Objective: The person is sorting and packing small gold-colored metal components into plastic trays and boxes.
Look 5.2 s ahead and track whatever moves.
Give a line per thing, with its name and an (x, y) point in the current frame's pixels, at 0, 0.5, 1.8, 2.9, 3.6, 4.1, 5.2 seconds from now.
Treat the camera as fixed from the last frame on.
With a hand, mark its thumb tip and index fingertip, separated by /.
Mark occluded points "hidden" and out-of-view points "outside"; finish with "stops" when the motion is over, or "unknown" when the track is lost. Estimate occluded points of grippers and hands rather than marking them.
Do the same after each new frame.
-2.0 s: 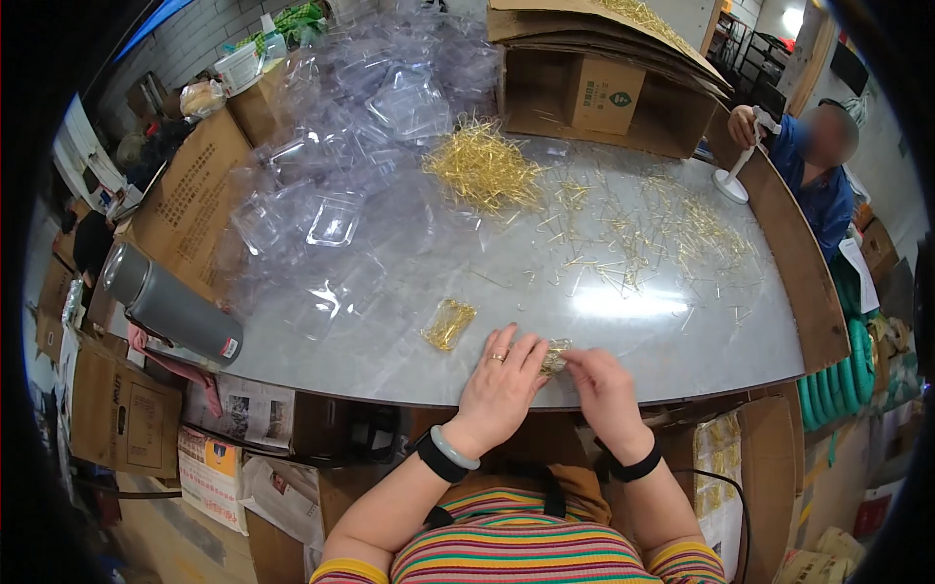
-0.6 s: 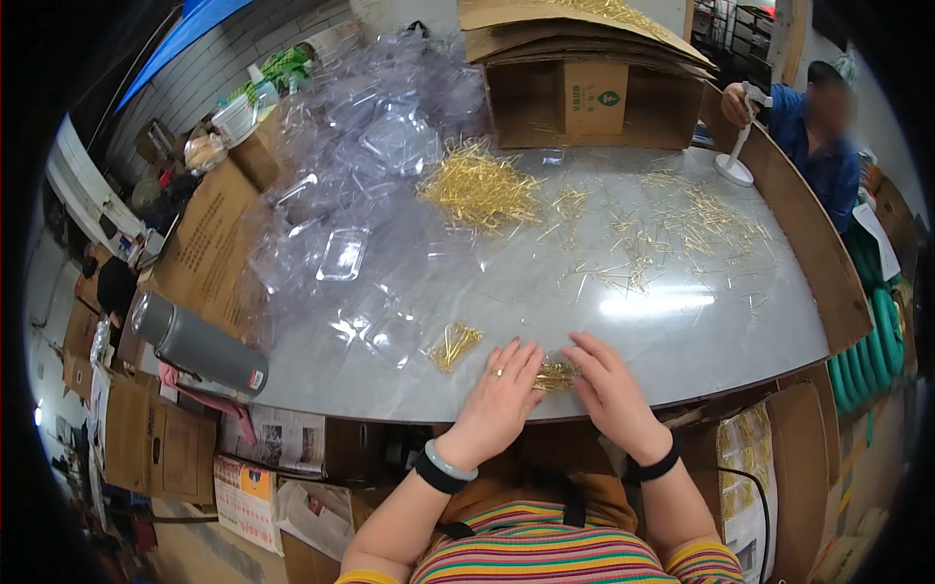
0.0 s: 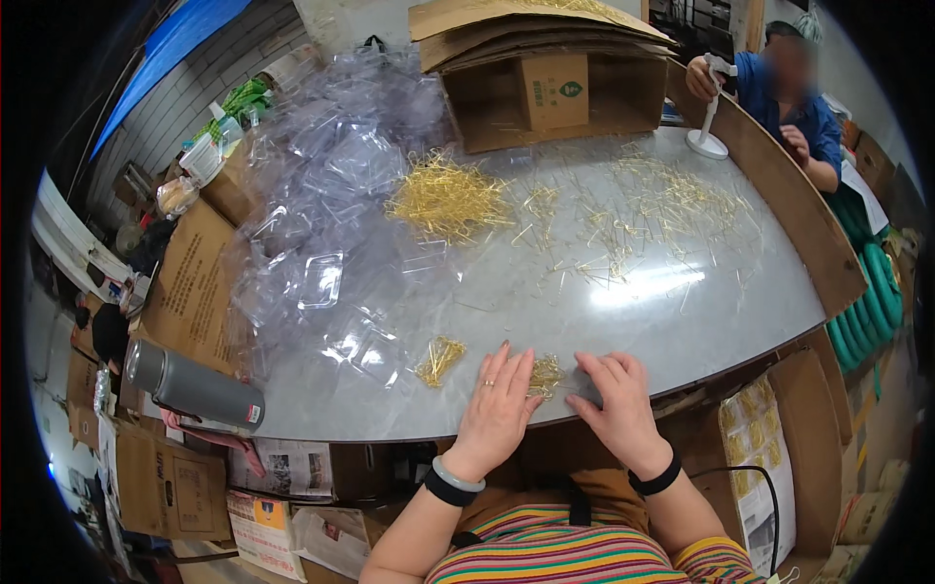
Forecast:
small bundle of gold pins: (544, 375) (539, 374) (508, 390) (504, 393) (520, 380) (537, 383) hidden
left hand: (536, 399)/(530, 353) (526, 401)/(528, 359) (516, 409)/(496, 363) (508, 417)/(496, 368) (530, 393)/(514, 357) (546, 415)/(527, 363) (534, 406)/(530, 364)
right hand: (577, 401)/(579, 358) (533, 404)/(555, 355) (522, 402)/(523, 368) (529, 403)/(518, 367) (548, 391)/(527, 356) (548, 386)/(538, 357) (515, 418)/(518, 362)

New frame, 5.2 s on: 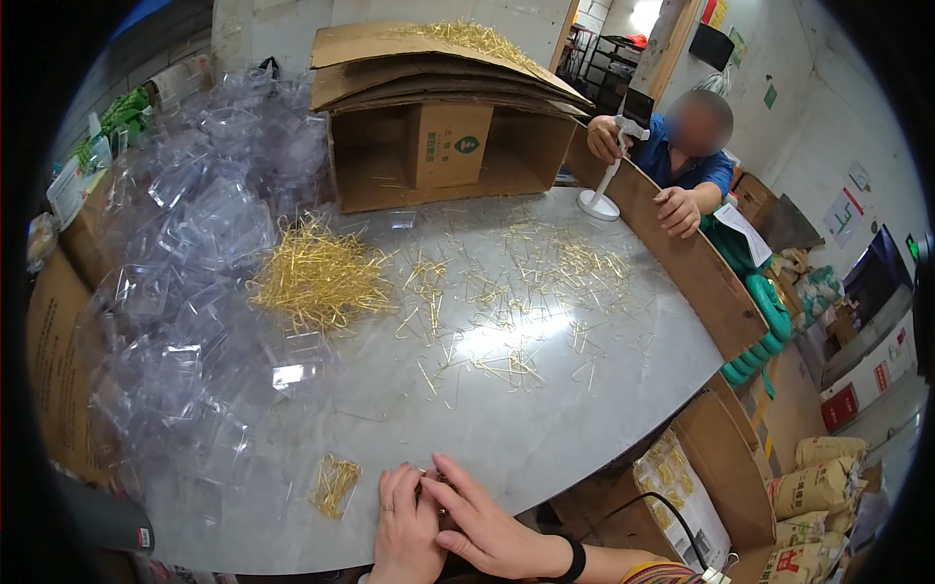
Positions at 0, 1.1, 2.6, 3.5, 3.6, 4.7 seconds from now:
small bundle of gold pins: hidden (443, 498) (424, 500) (455, 486) (461, 479) (466, 475)
left hand: (447, 514)/(434, 474) (453, 519)/(421, 458) (404, 529)/(395, 512) (446, 513)/(439, 465) (448, 511)/(441, 464) (451, 499)/(447, 458)
right hand: (436, 538)/(425, 479) (456, 507)/(451, 457) (443, 514)/(433, 481) (473, 479)/(462, 445) (476, 481)/(470, 445) (494, 518)/(501, 513)

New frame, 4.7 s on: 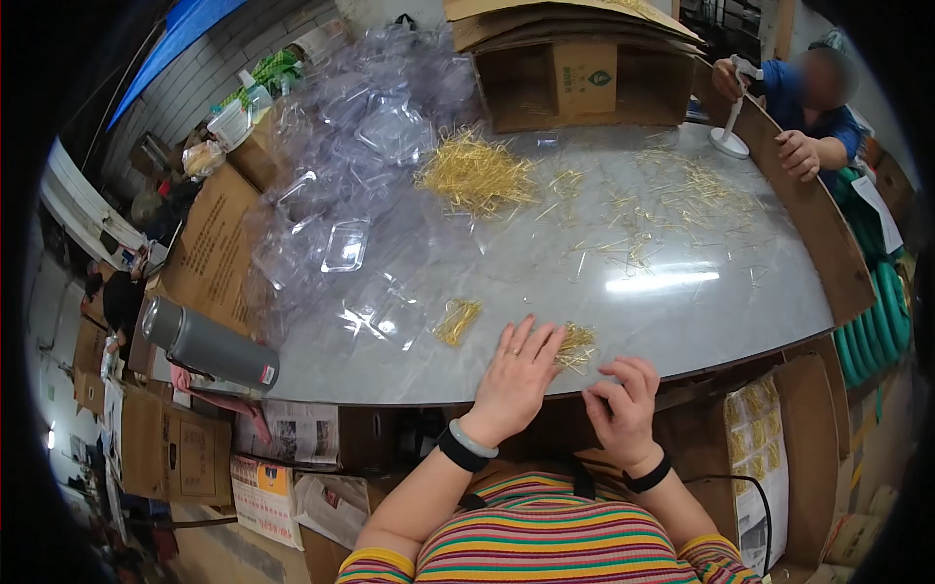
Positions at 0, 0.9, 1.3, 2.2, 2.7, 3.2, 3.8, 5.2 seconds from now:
small bundle of gold pins: (574, 347) (569, 345) (546, 361) (548, 359) (572, 354) (565, 361) hidden (543, 354)
left hand: (556, 369)/(561, 327) (566, 369)/(557, 323) (555, 380)/(540, 311) (554, 381)/(541, 341) (559, 379)/(557, 341) (555, 377)/(551, 345) (552, 372)/(553, 342) (433, 343)/(443, 356)
right hand: (587, 393)/(593, 387) (586, 356)/(586, 297) (560, 374)/(550, 336) (559, 369)/(554, 341) (573, 377)/(579, 326) (575, 373)/(562, 340) (567, 372)/(561, 343) (566, 368)/(556, 343)

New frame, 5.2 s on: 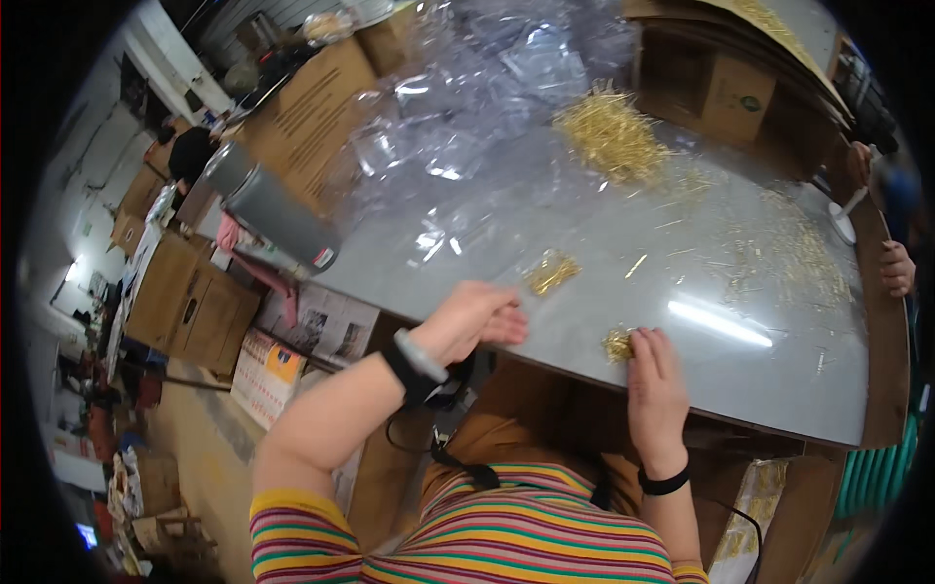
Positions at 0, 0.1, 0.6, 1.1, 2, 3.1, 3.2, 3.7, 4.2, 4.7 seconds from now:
small bundle of gold pins: (618, 343) (619, 344) (622, 346) (587, 383) hidden hidden hidden hidden hidden hidden
clear plastic box of gold pins: (551, 272) (551, 273) (540, 341) (576, 410) (630, 348) (635, 351) (631, 351) (617, 346) (633, 349) (628, 351)
left hand: (514, 287)/(516, 304) (528, 278)/(525, 300) (511, 346)/(519, 356) (551, 401)/(564, 410) (617, 365)/(615, 309) (599, 365)/(615, 326) (598, 366)/(613, 327) (586, 358)/(593, 320) (609, 379)/(616, 338) (612, 380)/(621, 335)
right hand: (633, 366)/(635, 337) (637, 363)/(637, 334) (639, 365)/(640, 338) (615, 400)/(608, 368) (629, 357)/(655, 320) (632, 354)/(636, 336) (632, 351)/(637, 338) (617, 368)/(640, 336) (651, 365)/(660, 348) (644, 356)/(648, 352)

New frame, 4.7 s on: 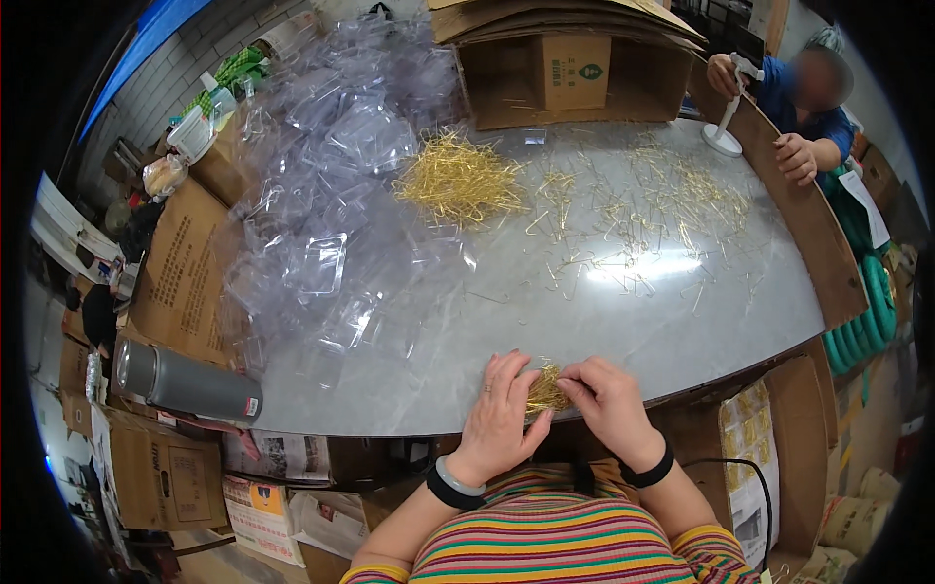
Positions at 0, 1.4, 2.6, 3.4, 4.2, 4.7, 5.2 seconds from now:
clear plastic box of gold pins: (545, 390) (553, 393) (553, 389) (545, 404) (533, 398) (537, 403) (713, 353)
left hand: (547, 411)/(536, 371) (549, 415)/(545, 373) (542, 414)/(541, 370) (542, 426)/(539, 367) (541, 414)/(518, 336) (551, 421)/(530, 359) (539, 418)/(516, 354)
right hand: (566, 380)/(569, 374) (582, 376)/(585, 367) (557, 398)/(563, 354) (556, 397)/(563, 346) (563, 406)/(558, 361) (557, 411)/(554, 364) (698, 374)/(715, 339)

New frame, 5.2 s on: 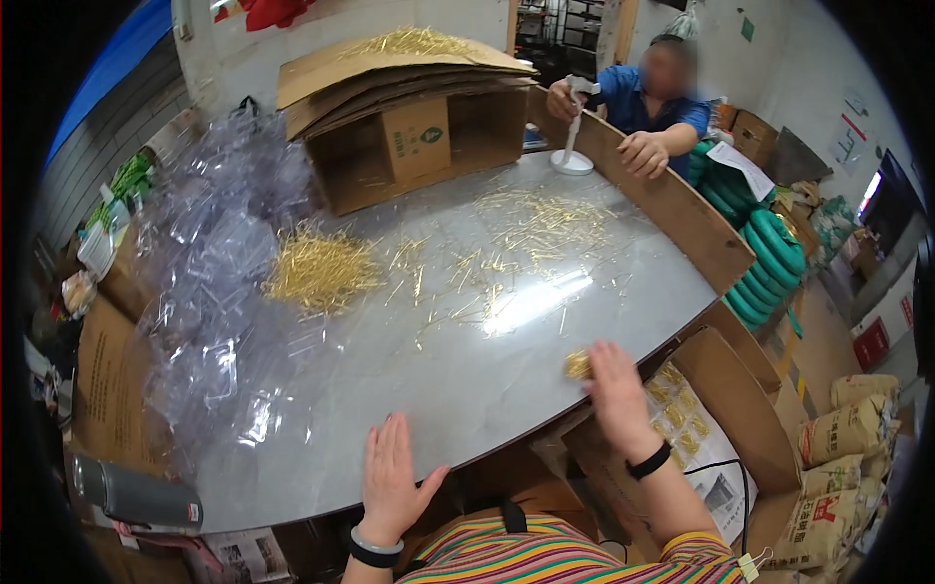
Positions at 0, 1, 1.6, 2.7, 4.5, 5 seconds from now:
clear plastic box of gold pins: (580, 365) (473, 399) (671, 270) (668, 284) stops
loose handful of gold pins: hidden hidden hidden (471, 406) (441, 402) (439, 396)
left hand: (443, 470)/(401, 418) (442, 469)/(395, 416) (439, 470)/(398, 419) (459, 462)/(419, 414) (456, 439)/(435, 402) (456, 439)/(436, 403)
right hand: (589, 387)/(595, 350) (500, 420)/(484, 385) (661, 288)/(673, 256) (488, 426)/(461, 391) (449, 369)/(434, 360) (461, 346)/(441, 338)

